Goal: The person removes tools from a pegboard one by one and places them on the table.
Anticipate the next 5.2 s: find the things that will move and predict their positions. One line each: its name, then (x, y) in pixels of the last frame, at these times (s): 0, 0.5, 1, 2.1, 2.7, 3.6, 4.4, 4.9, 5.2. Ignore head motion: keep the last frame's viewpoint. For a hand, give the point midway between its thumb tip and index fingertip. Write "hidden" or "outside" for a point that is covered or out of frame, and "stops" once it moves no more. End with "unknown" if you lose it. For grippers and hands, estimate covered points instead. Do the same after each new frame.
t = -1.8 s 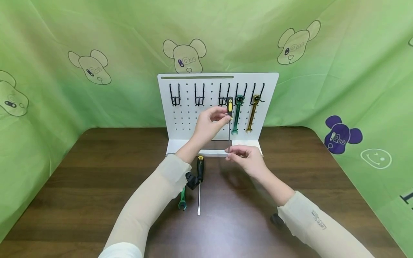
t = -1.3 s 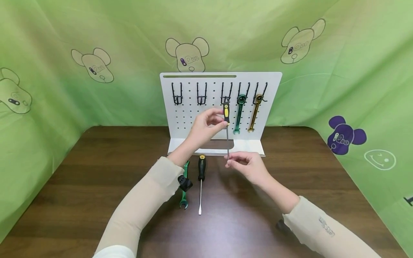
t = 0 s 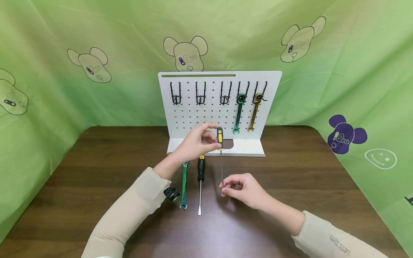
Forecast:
thin yellow and black screwdriver: (221, 156) (220, 165) (219, 169) (221, 177) (221, 181) (225, 182) stops
left hand: (232, 137) (231, 145) (231, 148) (231, 159) (231, 161) (229, 158) (228, 117) (239, 112) (242, 110)
right hand: (233, 190) (233, 198) (233, 201) (236, 207) (237, 208) (243, 203) (257, 149) (252, 136) (251, 133)

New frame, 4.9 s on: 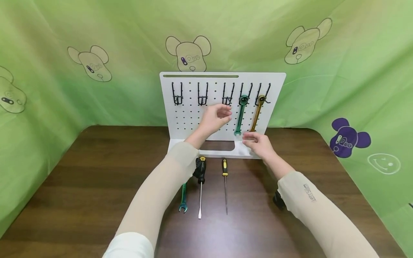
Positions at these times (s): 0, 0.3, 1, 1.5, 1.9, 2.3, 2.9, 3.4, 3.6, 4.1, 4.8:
green combination wrench: (241, 116) (241, 116) (240, 119) (239, 122) (241, 122) (242, 123) (246, 126) (249, 128) (249, 128) (249, 129) (246, 139)
left hand: (242, 113) (244, 111) (251, 111) (254, 111) (255, 112) (256, 112) (259, 113) (261, 115) (261, 116) (261, 117) (258, 127)
right hand: (253, 138) (252, 135) (250, 138) (249, 143) (250, 144) (253, 144) (258, 147) (261, 151) (261, 151) (260, 154) (257, 165)

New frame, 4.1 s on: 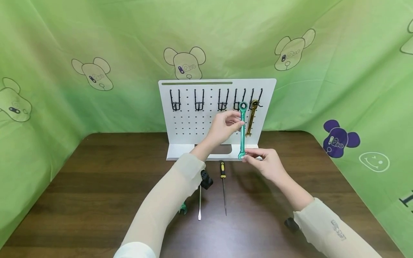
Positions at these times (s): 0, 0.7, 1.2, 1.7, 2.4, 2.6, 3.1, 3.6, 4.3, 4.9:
green combination wrench: (243, 131) (240, 140) (241, 148) (240, 158) (241, 177) (239, 179) (240, 183) (239, 183) (239, 185) (240, 187)
left hand: (254, 119) (251, 129) (252, 137) (249, 148) (249, 157) (249, 158) (250, 161) (248, 161) stops
right hand: (255, 155) (251, 165) (252, 174) (255, 184) (255, 204) (255, 206) (256, 210) stops

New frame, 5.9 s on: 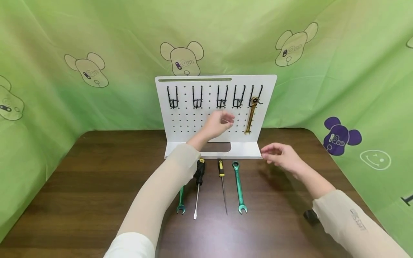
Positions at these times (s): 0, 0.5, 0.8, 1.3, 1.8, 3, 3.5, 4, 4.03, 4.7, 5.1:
gold combination wrench: (251, 115) (251, 115) (251, 115) (251, 115) (252, 119) (254, 121) (254, 122) (255, 124) (255, 124) (257, 125) (259, 125)
left hand: (244, 121) (251, 114) (255, 113) (259, 113) (261, 116) (264, 117) (265, 118) (266, 120) (266, 121) (269, 121) (270, 122)
right hand: (273, 153) (269, 138) (267, 134) (263, 132) (260, 137) (262, 142) (262, 143) (263, 146) stops

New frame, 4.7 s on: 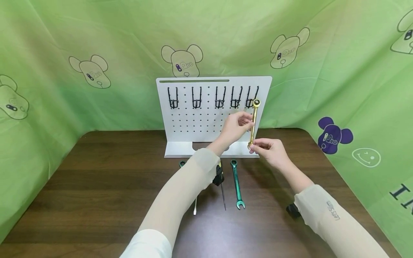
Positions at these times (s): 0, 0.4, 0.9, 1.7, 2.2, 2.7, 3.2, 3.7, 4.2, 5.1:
gold combination wrench: (254, 124) (255, 124) (258, 125) (255, 130) (253, 140) (254, 149) (254, 159) (253, 166) (253, 173) (251, 180)
left hand: (265, 121) (266, 121) (268, 122) (266, 129) (263, 138) (264, 147) (264, 155) (262, 159) (262, 165) (260, 172)
right hand: (261, 146) (262, 146) (264, 147) (262, 155) (261, 165) (262, 176) (263, 185) (265, 192) (266, 197) (268, 202)

